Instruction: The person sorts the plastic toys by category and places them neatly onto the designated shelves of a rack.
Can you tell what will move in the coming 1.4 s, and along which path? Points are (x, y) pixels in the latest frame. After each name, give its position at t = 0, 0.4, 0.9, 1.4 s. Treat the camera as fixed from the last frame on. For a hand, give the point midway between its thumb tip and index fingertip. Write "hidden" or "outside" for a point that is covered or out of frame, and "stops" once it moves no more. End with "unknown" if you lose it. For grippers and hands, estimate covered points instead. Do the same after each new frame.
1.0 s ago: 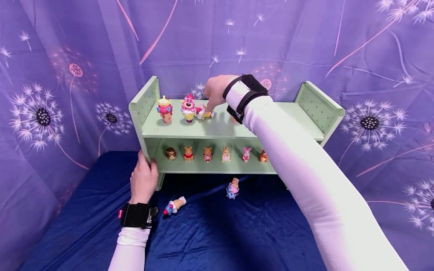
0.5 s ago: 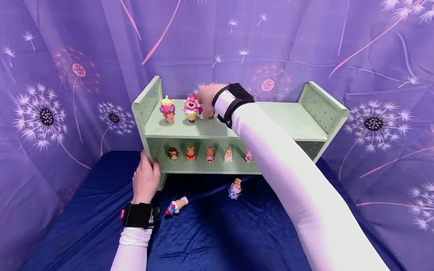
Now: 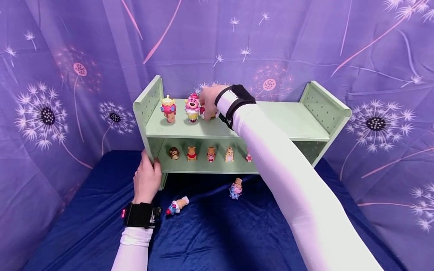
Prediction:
white ice cream toy with strawberry: (206, 112) (211, 109) (213, 109) (216, 113)
right hand: (207, 111) (215, 108) (217, 112) (217, 113)

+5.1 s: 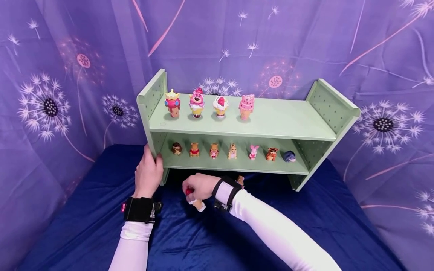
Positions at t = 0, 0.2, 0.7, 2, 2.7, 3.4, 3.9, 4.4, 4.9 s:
blue ice cream toy with red cherry: (195, 200) (201, 197) (228, 183) (280, 97) (277, 108) stops
right hand: (190, 199) (195, 195) (222, 180) (279, 92) (275, 103) (272, 100) (277, 91) (288, 118) (284, 174)

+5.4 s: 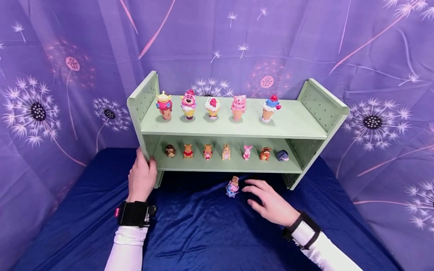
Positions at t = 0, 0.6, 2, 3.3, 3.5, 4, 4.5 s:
blue Stitch ice cream cone toy: (233, 187) (232, 189) hidden (313, 126) (321, 113) (311, 103) (295, 108)
right hand: (248, 197) (236, 196) (236, 197) (309, 125) (318, 108) (311, 95) (297, 99)

